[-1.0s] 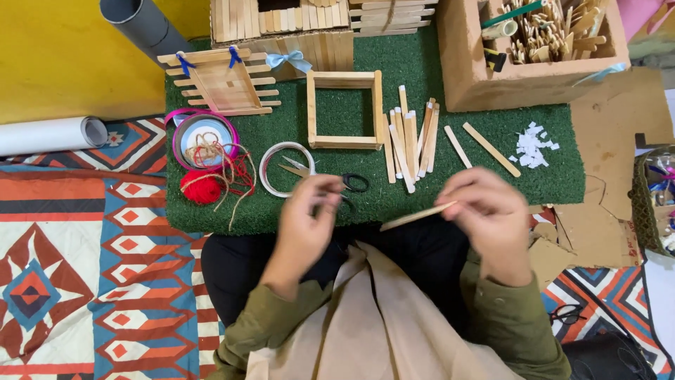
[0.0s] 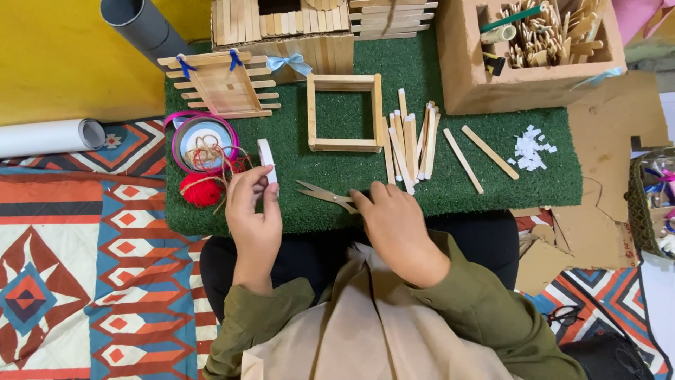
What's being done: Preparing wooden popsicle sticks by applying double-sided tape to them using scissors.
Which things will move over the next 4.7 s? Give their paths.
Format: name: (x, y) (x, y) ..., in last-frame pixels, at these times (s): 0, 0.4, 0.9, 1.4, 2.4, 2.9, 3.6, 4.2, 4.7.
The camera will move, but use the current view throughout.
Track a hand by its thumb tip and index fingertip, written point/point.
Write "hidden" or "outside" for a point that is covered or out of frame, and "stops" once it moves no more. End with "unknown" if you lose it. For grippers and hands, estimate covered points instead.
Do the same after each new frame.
white double-sided tape roll: (267, 166) (299, 182) (332, 209) (334, 214) (328, 216) (304, 186) (286, 180) stops
black-handled scissors: (340, 199) (368, 184) (359, 204) (362, 209) (328, 185) stops
wooden popsicle stick with taped tip: (463, 160) (463, 160) (463, 160) (463, 160) (463, 160) (463, 160) (377, 193) (376, 210) (379, 210)
left hand: (274, 180)/(271, 164) (291, 192)/(285, 176) (334, 219)/(332, 196) (333, 225)/(337, 206) (326, 218)/(317, 194) (319, 204)/(304, 164) (378, 200)/(379, 183) (385, 215)/(386, 220) (384, 215)/(387, 218)
right hand: (366, 210)/(354, 191) (395, 216)/(377, 178) (398, 222)/(369, 194) (402, 221)/(380, 199) (337, 200)/(334, 185) (430, 165)/(441, 149) (391, 209)/(402, 197) (390, 205)/(392, 208) (388, 206)/(389, 209)

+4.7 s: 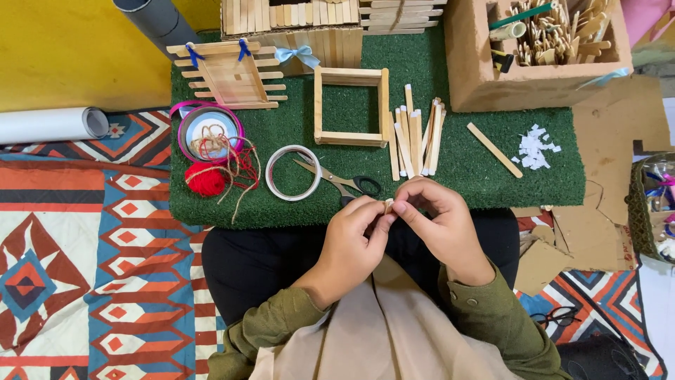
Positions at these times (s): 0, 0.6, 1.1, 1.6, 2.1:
wooden popsicle stick with taped tip: (388, 206) (388, 205) (387, 270) (376, 218) (455, 160)
left hand: (391, 212)/(393, 215) (390, 212)/(393, 217) (400, 252)/(404, 262) (382, 207)/(385, 212) (315, 188)/(315, 163)
right hand: (395, 203)/(396, 206) (394, 204)/(395, 209) (402, 245)/(387, 200) (387, 242)/(384, 206) (460, 177)/(472, 167)

